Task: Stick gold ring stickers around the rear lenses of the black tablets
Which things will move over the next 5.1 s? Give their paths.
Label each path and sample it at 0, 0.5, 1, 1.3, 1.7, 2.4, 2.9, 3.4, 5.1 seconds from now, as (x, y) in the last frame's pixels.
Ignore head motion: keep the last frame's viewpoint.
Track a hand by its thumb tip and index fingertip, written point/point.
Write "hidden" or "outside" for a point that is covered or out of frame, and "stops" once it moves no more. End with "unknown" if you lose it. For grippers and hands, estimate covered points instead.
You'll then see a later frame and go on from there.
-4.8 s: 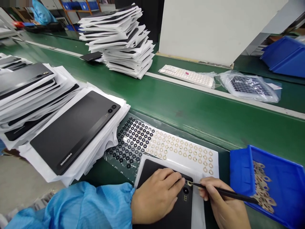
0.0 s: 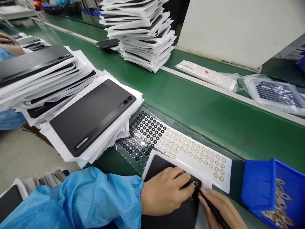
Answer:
black tweezers: hidden hidden hidden (234, 210) (240, 210) (241, 211) (241, 212) (235, 211) hidden
left hand: (185, 193)/(194, 184) (185, 195)/(195, 185) (183, 192)/(196, 184) (184, 193)/(198, 184) (186, 192)/(198, 184) (184, 193)/(201, 186) (184, 192)/(202, 188) (184, 195)/(199, 192) (180, 191)/(192, 189)

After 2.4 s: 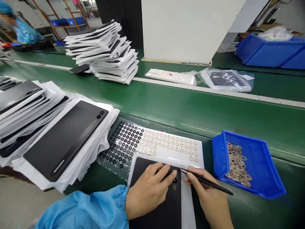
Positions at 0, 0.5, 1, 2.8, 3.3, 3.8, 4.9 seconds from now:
black tweezers: (206, 181) (206, 182) (201, 183) hidden (170, 181) (124, 159) (124, 158)
left hand: (165, 184)/(177, 172) (165, 183)/(177, 174) (164, 185)/(176, 178) (161, 183)/(170, 178) (128, 179)/(136, 175) (111, 167)/(116, 161) (112, 165)/(121, 160)
right hand: (188, 172)/(186, 172) (187, 173)/(186, 174) (182, 176)/(180, 179) unknown

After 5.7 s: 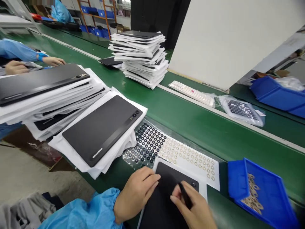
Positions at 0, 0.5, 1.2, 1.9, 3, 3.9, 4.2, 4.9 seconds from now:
black tweezers: (185, 195) (227, 211) (234, 218) (241, 218) (230, 197) stops
black round lens cover: hidden (210, 214) (218, 220) (223, 218) (213, 196) (213, 199) stops
left hand: (156, 179)/(162, 178) (192, 184)/(192, 185) (201, 191)/(196, 192) (206, 192)/(198, 193) (200, 191)/(197, 188) (195, 182)/(192, 184) (194, 181)/(193, 183) (193, 179)/(193, 183)
right hand: (173, 193)/(176, 201) (212, 210)/(211, 215) (222, 221)/(219, 221) (227, 218)/(223, 219) (216, 193)/(214, 197) (215, 198)/(212, 199) stops

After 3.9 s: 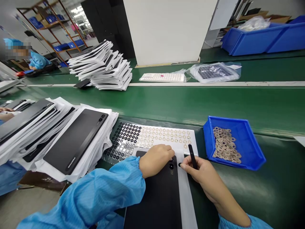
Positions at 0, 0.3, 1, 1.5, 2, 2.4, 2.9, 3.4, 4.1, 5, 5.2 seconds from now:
black tweezers: (193, 158) (193, 158) (193, 158) (184, 154) (172, 149) (171, 148) (175, 150) (172, 179) (181, 191) stops
black round lens cover: (180, 165) (180, 164) (181, 165) (172, 163) (166, 159) (166, 159) (167, 161) (169, 160) hidden hidden hidden
left hand: (170, 157)/(168, 159) (169, 156)/(169, 159) (168, 155)/(169, 158) (158, 166)/(158, 171) (156, 175)/(155, 180) (156, 176)/(155, 181) (155, 176)/(155, 180) (156, 173)/(156, 179) (169, 159)/(170, 162) stops
right hand: (180, 163)/(182, 166) (180, 163)/(183, 165) (181, 164)/(183, 165) (172, 161)/(177, 163) (164, 157)/(171, 161) (162, 157)/(171, 161) (167, 159)/(174, 162) (187, 177)/(164, 159) (192, 185)/(178, 169) (196, 186)/(180, 168) (195, 186)/(179, 166)

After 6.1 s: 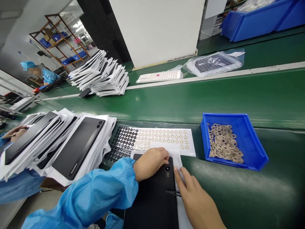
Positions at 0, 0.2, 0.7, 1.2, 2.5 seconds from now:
black tweezers: (176, 193) (177, 193) (176, 194) (176, 193) (179, 177)
left hand: (167, 160)/(165, 163) (167, 160)/(165, 163) (166, 159)/(165, 162) (166, 159)/(166, 162) (159, 161)/(159, 165)
right hand: (191, 188)/(173, 167) (192, 188)/(174, 168) (192, 187)/(174, 170) (191, 187)/(174, 170) (172, 174)/(169, 169)

